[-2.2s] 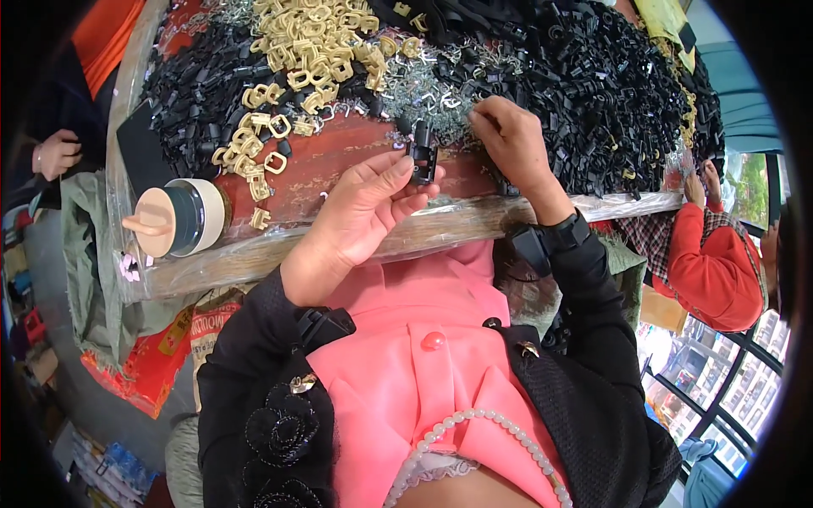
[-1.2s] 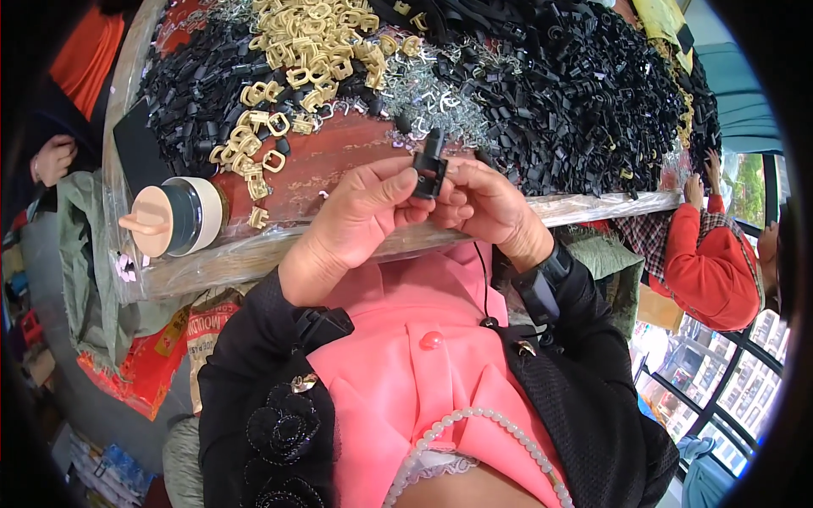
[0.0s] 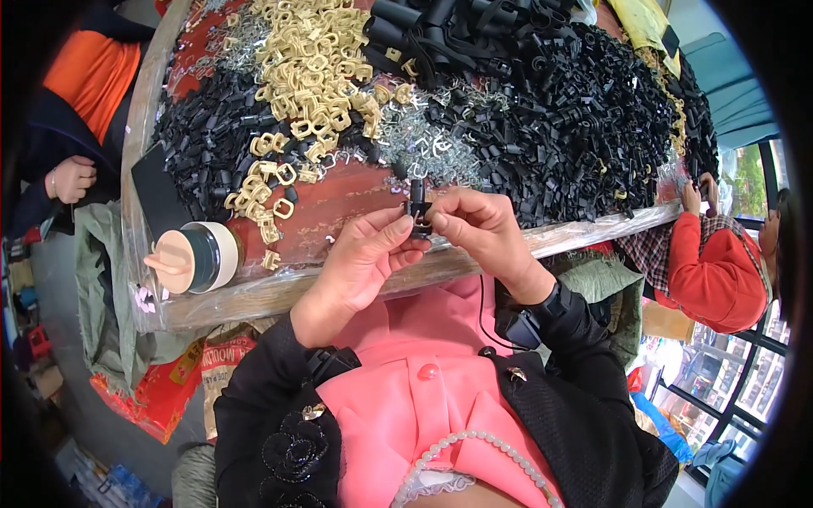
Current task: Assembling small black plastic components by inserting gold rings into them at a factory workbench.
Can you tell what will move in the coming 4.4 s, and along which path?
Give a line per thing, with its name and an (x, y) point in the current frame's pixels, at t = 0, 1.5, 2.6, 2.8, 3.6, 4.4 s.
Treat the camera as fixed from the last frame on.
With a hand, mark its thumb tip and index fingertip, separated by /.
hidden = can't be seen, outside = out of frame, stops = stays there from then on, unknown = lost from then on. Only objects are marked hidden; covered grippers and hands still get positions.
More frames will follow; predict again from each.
small black plastic core: (418, 210) (359, 204) (397, 193) (405, 197) (421, 228) (405, 250)
left hand: (404, 219)/(421, 210) (350, 222)/(362, 211) (381, 207)/(398, 196) (392, 213)/(409, 200) (409, 231)/(420, 223) (381, 239)/(389, 224)
right hand: (434, 217)/(435, 221) (371, 136)/(370, 127) (423, 195)/(415, 193) (428, 193)/(421, 190) (447, 221)/(440, 217) (422, 242)/(417, 218)

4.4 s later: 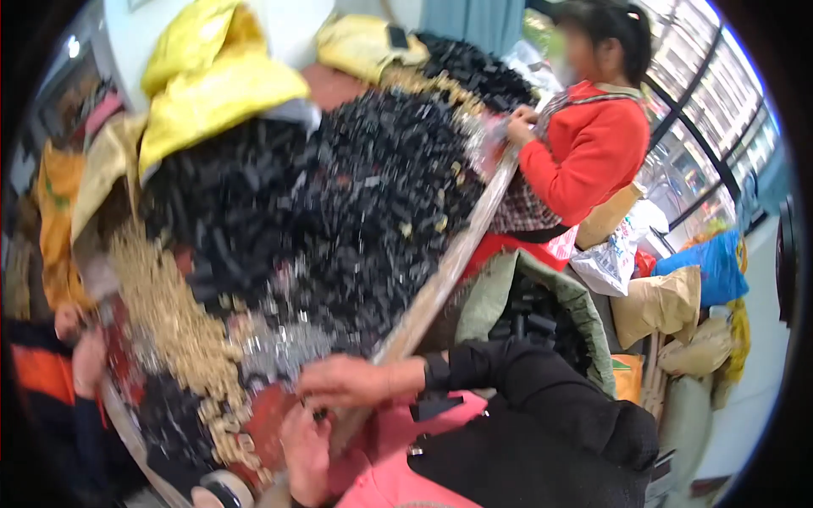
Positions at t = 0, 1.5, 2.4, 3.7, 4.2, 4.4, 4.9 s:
small black plastic core: (319, 414) (318, 394) (316, 394) (297, 399) (298, 385) (303, 389) (308, 387)
gold plastic ring: hidden (325, 398) (322, 397) (300, 401) (304, 389) stops
small black plastic cap: hidden hidden hidden (343, 325) (322, 385) (322, 401) (319, 396)
left hand: (304, 416)/(303, 403) (311, 408)/(319, 392) (308, 406)/(320, 393) (291, 406)/(304, 396) (297, 396)/(301, 383) (303, 400)/(302, 387) (304, 397)/(311, 388)
right hand: (317, 406)/(303, 395) (323, 384)/(325, 388) (322, 384)/(319, 386) (345, 328)/(344, 323) (323, 377)/(328, 386) (325, 402)/(334, 403) (317, 389)/(304, 377)

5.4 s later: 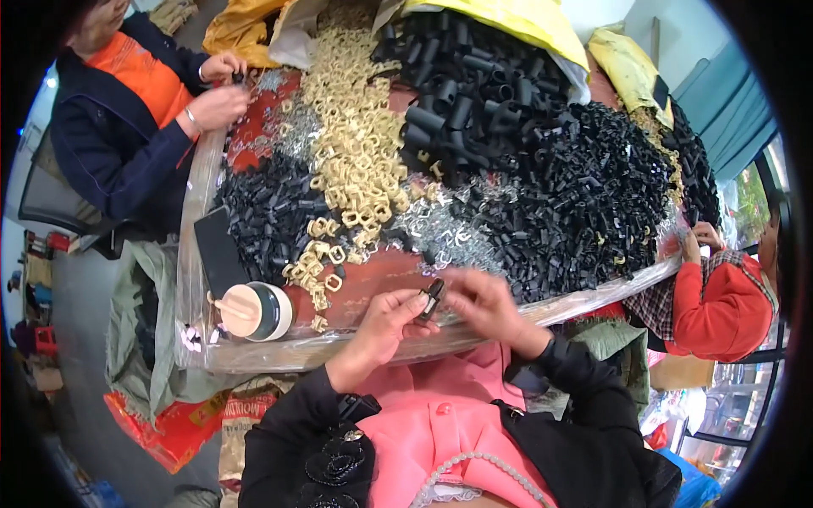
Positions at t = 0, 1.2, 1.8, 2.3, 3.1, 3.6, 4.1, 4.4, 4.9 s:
small black plastic core: (432, 298) (406, 261) (407, 280) (419, 302) (407, 289) (411, 286) (428, 277) hidden hidden
gold plastic ring: (429, 304) hidden (406, 275) (417, 297) (410, 288) hidden hidden hidden hidden
black cylindrical plastic housing: hidden (464, 229) (448, 276) (454, 300) (437, 298) (432, 303) (450, 299) (448, 311) (429, 289)
left hand: (421, 298)/(434, 301) (401, 272)/(408, 258) (404, 273)/(408, 267) (418, 300)/(420, 288) (424, 303)/(409, 261) (421, 303)/(399, 257) (435, 289)/(432, 259) (427, 300)/(426, 273) (421, 286)/(418, 260)
right hand: (448, 297)/(445, 275) (455, 246)/(463, 213) (442, 301)/(442, 261) (453, 318)/(446, 285) (435, 319)/(436, 274) (445, 320)/(408, 261) (475, 292)/(426, 256) (455, 296)/(432, 288) (428, 300)/(415, 267)

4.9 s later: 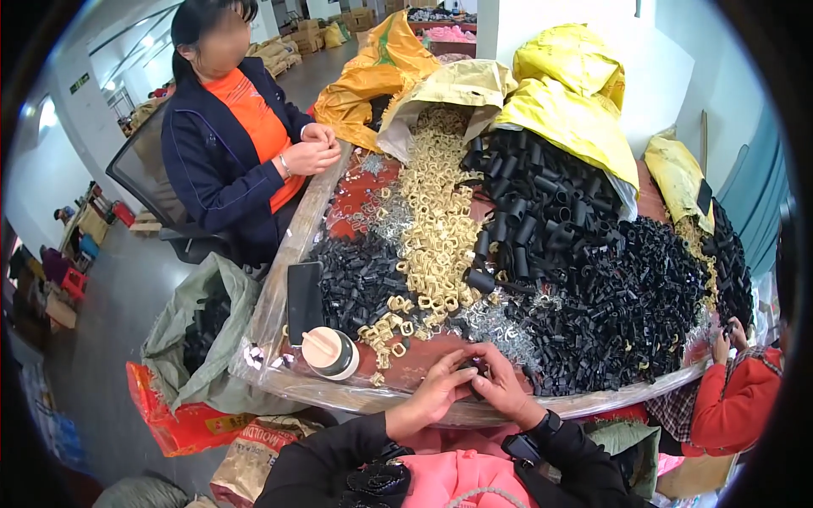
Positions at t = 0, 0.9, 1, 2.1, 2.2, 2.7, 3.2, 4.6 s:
black cylindrical plastic housing: (478, 373) (482, 387) (490, 390) (502, 398) (497, 398) (503, 400) (500, 413) (462, 391)
left hand: (472, 370)/(473, 351) (485, 392)/(480, 356) (495, 398)/(491, 357) (503, 410)/(510, 375) (501, 411)/(505, 373) (502, 407)/(504, 374) (496, 427)/(506, 383) (469, 403)/(479, 380)
right hand: (476, 379)/(471, 354) (471, 404)/(479, 356) (479, 405)/(496, 355) (481, 413)/(494, 371) (474, 410)/(489, 367) (486, 420)/(510, 370) (477, 428)/(487, 390) (499, 412)/(487, 384)

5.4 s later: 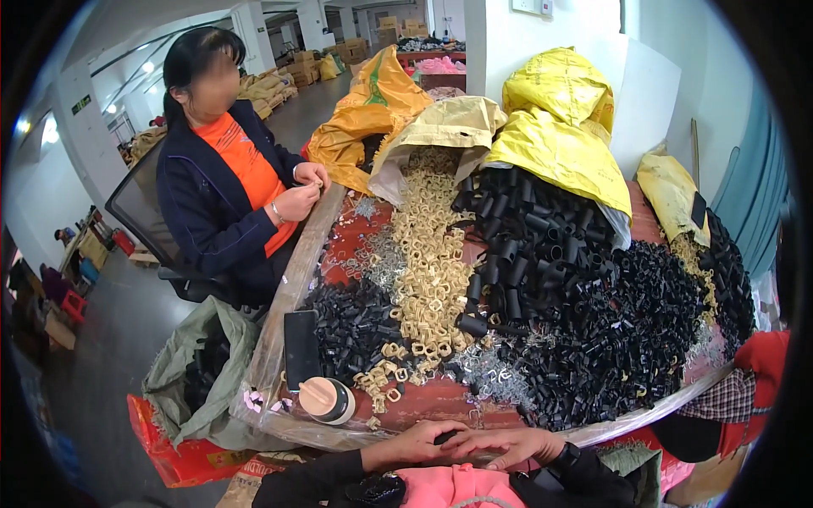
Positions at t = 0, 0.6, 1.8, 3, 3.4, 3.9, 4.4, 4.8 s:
small black plastic core: hidden hidden hidden (521, 424) (521, 424) (475, 426) (458, 423) (446, 420)
black cylindrical plastic housing: (447, 438) (453, 442) hidden (435, 418) (445, 418) hidden hidden hidden
left hand: (458, 452)/(469, 425) (459, 457)/(474, 440) (481, 404)/(490, 386) (444, 429)/(448, 403) (450, 425)/(454, 397) (446, 417)/(448, 397) (437, 408)/(443, 396) (439, 416)/(443, 402)
right hand: (490, 469)/(458, 455) (503, 453)/(469, 449) (554, 425)/(519, 430) (511, 407)/(505, 400) (499, 406)/(496, 396) (463, 405)/(463, 391) (456, 426)/(457, 416) (457, 451)/(452, 436)

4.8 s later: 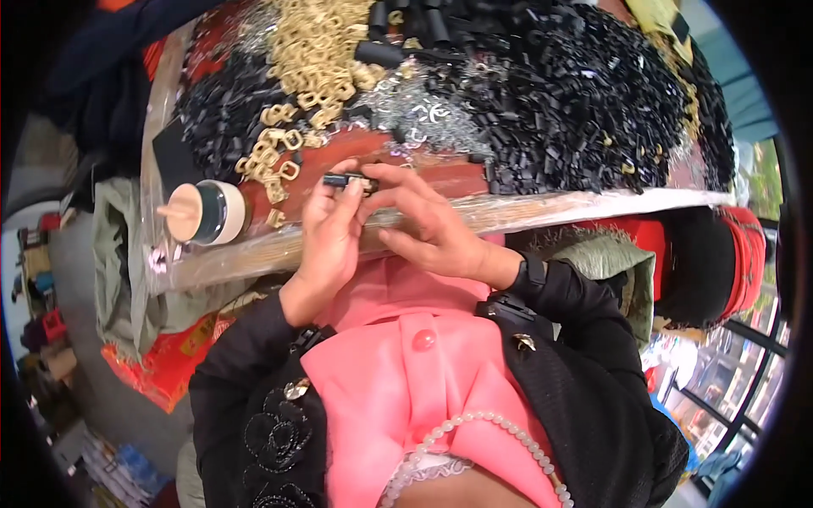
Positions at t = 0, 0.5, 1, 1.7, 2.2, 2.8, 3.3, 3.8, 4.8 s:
small black plastic core: (348, 183) (319, 187) (321, 184) (333, 162) (352, 162) (357, 158) (388, 178) (357, 151) (336, 173)
gold plastic ring: (360, 184) (343, 191) (346, 181) (356, 168) (365, 166) (377, 163) (374, 164) (371, 166) (354, 182)
black cylindrical plastic housing: hidden hidden (392, 142) (423, 152) (408, 159) (430, 175) (437, 206) (465, 186) (493, 146)
left hand: (350, 184)/(354, 163) (338, 191)/(337, 174) (338, 182)/(337, 168) (346, 163)/(355, 156) (361, 159)/(370, 160) (370, 156)/(384, 155) (400, 178)/(410, 172) (365, 159)/(382, 155) (343, 180)/(359, 172)
right hand: (387, 233)/(371, 210) (376, 215)/(353, 171) (394, 160)/(389, 139) (438, 128)/(403, 138) (415, 142)/(408, 136) (429, 153)/(407, 170) (423, 171)/(411, 184) (451, 144)/(443, 153) (405, 180)/(393, 169)

